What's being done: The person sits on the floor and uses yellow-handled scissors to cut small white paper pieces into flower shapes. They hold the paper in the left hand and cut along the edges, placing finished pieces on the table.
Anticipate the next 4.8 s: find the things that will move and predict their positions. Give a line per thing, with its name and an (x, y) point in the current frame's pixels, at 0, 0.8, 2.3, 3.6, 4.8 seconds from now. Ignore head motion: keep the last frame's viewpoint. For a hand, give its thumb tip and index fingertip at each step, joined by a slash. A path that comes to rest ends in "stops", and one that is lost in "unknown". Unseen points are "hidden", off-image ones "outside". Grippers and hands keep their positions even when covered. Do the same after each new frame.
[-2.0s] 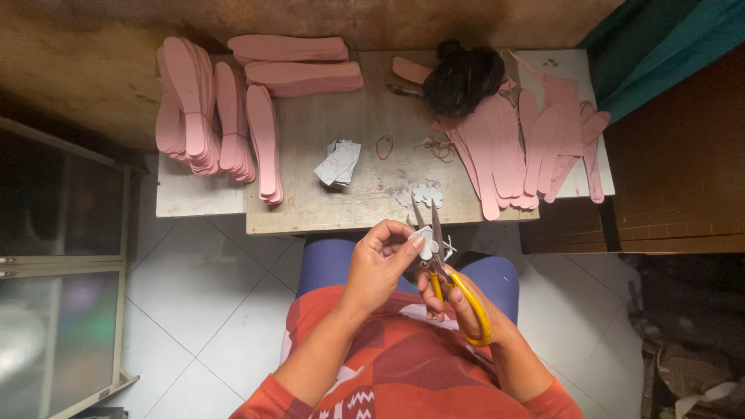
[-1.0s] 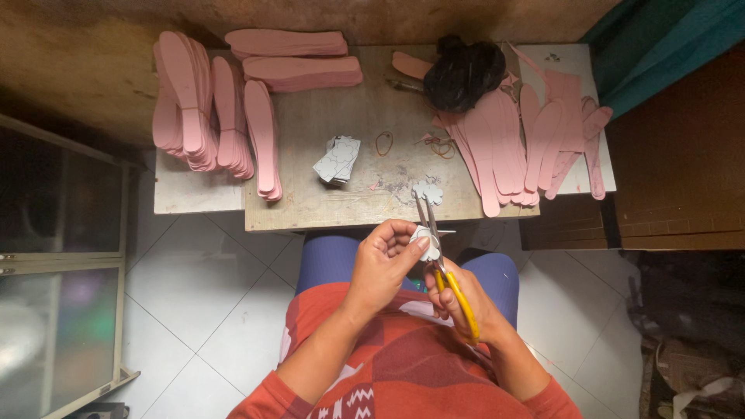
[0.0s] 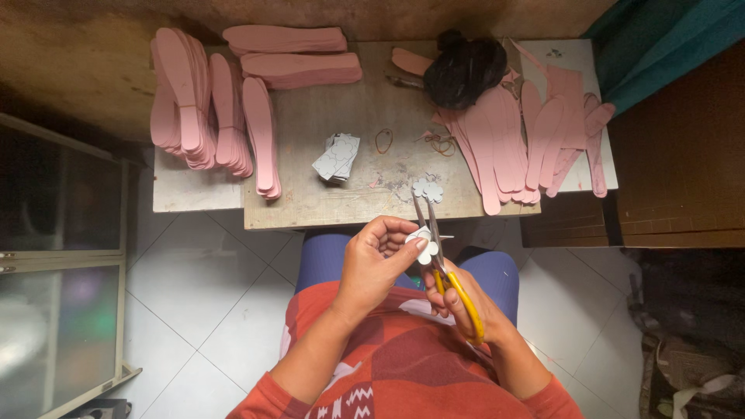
white paper flower: (423, 244) (412, 237) (408, 230) stops
left hand: (421, 242)/(415, 231) (418, 237)/(406, 210) (414, 234)/(398, 206) (412, 232)/(391, 202) (408, 234)/(388, 198)
right hand: (453, 293)/(426, 284) (443, 289)/(423, 281) (440, 282)/(424, 284) (443, 289)/(422, 282) (443, 293)/(423, 290)

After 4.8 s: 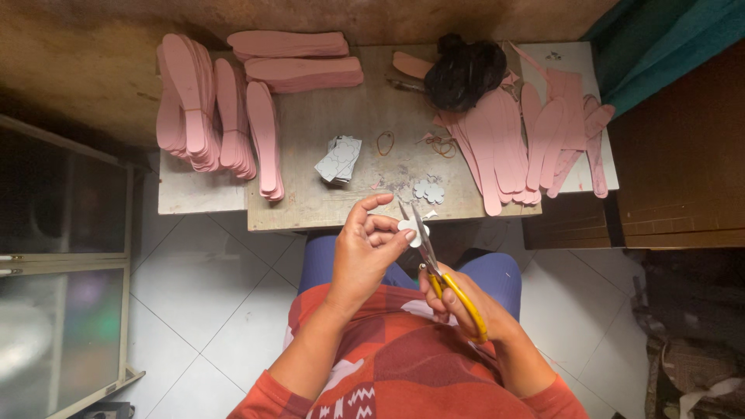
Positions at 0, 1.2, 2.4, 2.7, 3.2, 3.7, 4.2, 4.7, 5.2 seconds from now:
white paper flower: (412, 232) (428, 241) (426, 245) (427, 247) (421, 249) (420, 251) (414, 255) (409, 259) (410, 245)
left hand: (410, 234)/(390, 199) (429, 250)/(422, 242) (428, 240)/(425, 239) (429, 245)/(428, 242) (422, 244)/(421, 238) (423, 246)/(422, 241) (415, 250)/(414, 244) (411, 255)/(409, 251) (418, 243)/(416, 240)
right hand: (445, 293)/(426, 290) (465, 285)/(425, 282) (448, 287)/(421, 276) (451, 288)/(422, 246) (451, 290)/(424, 278) (447, 294)/(421, 263) (447, 296)/(437, 293) (439, 302)/(445, 299) (441, 292)/(430, 287)

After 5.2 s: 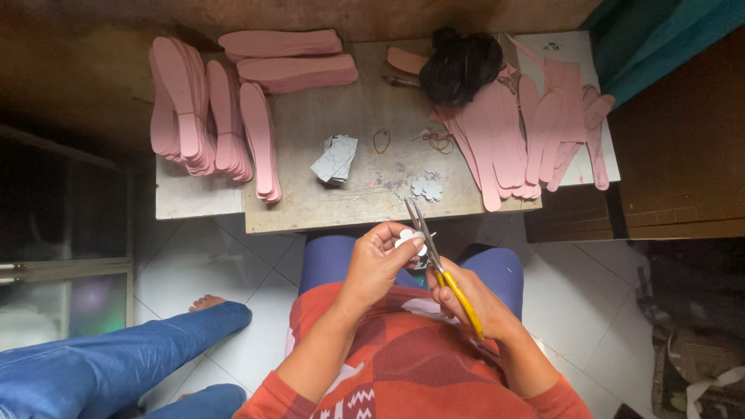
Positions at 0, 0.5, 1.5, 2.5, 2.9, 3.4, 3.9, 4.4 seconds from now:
yellow-handled scissors: (439, 268) (440, 271) (435, 272) (428, 264) (421, 280) (439, 271) (458, 267) (457, 271)
white paper flower: (410, 243) (410, 248) (404, 249) (387, 213) (406, 233) (405, 224) (413, 203) (426, 187)
left hand: (417, 241)/(415, 238) (419, 247)/(414, 245) (413, 247)/(407, 247) (383, 230)/(380, 219) (398, 244)/(389, 241) (401, 239)/(386, 227) (413, 205)/(409, 195) (362, 155)/(341, 126)
right hand: (441, 290)/(431, 285) (441, 294)/(421, 267) (434, 297)/(429, 283) (418, 288)/(424, 274) (405, 299)/(431, 291) (428, 287)/(434, 288) (447, 274)/(441, 278) (444, 283)/(450, 287)

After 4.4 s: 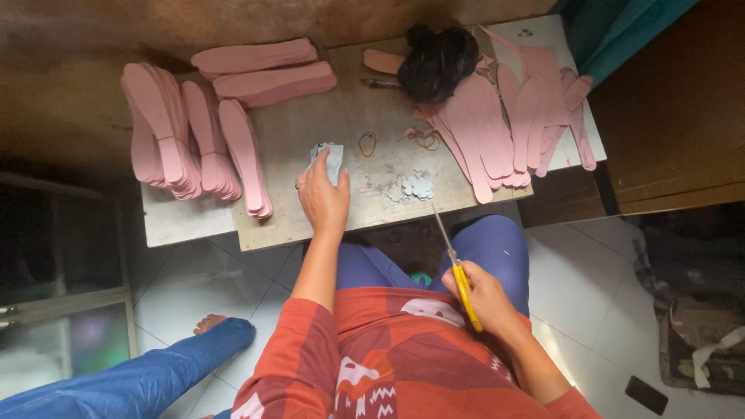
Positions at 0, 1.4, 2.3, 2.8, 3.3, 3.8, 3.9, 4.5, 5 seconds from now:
yellow-handled scissors: (456, 265) (488, 237) (442, 266) (445, 263) (444, 264) (438, 267) stops
white paper strip with flower outlines: (331, 161) (370, 209) (407, 210) (395, 221) (381, 220) (407, 230) (414, 241) (411, 247) (410, 246)
left hand: (349, 161)/(325, 134) (361, 210)/(342, 182) (397, 222)/(380, 206) (397, 227)/(376, 208) (382, 220)/(372, 208) (409, 236)/(393, 220) (414, 243)/(398, 220) (413, 238)/(399, 213) (413, 235)/(405, 225)
right hand: (445, 279)/(451, 283) (494, 238)/(462, 243) (443, 290)/(419, 271) (442, 277)/(429, 275) (440, 277)/(425, 271) (431, 278)/(416, 265) (436, 279)/(417, 255) (439, 283)/(419, 273) (434, 285)/(430, 285)

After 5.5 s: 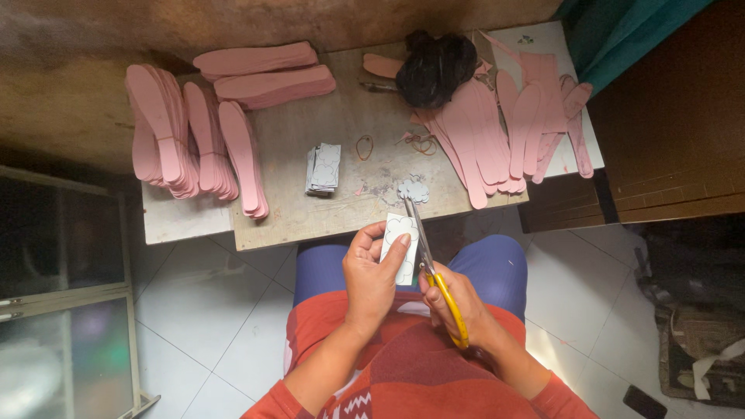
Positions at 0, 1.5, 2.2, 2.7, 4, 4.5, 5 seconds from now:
white paper strip with flower outlines: (399, 248) (395, 245) (393, 245) (389, 249) (398, 260) (414, 276) (401, 258)
left hand: (405, 238)/(396, 225) (406, 243)/(401, 222) (405, 248)/(390, 215) (402, 252)/(387, 214) (403, 248)/(397, 238) (414, 261)/(412, 257) (406, 244)/(405, 235)
right hand: (429, 289)/(428, 294) (434, 292)/(427, 294) (434, 293)/(430, 299) (437, 304)/(424, 304) (446, 298)/(417, 298) (453, 298)/(422, 283) (457, 299)/(421, 300)

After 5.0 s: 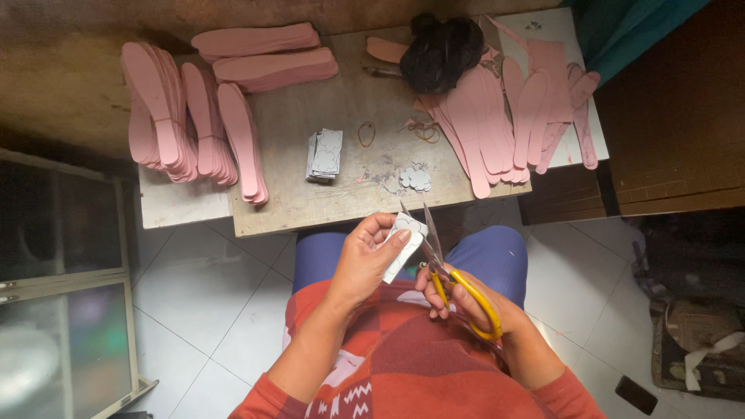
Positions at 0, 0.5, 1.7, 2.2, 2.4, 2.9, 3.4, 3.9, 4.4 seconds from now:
white paper strip with flower outlines: (402, 247) (401, 247) (399, 251) (406, 251) (413, 253) (432, 258) stops
left hand: (407, 232)/(406, 223) (409, 237)/(403, 224) (415, 250)/(381, 237) (415, 241)/(401, 225) (418, 239)/(409, 226) (427, 244)/(421, 242) (430, 249)/(414, 251) (426, 237)/(426, 231) (431, 243)/(429, 238)
right hand: (458, 288)/(422, 289) (456, 289)/(421, 290) (448, 301)/(438, 300) (455, 292)/(429, 292) (455, 288)/(423, 284) (459, 290)/(423, 273) (452, 289)/(419, 266) (451, 287)/(420, 267) (460, 286)/(424, 263)

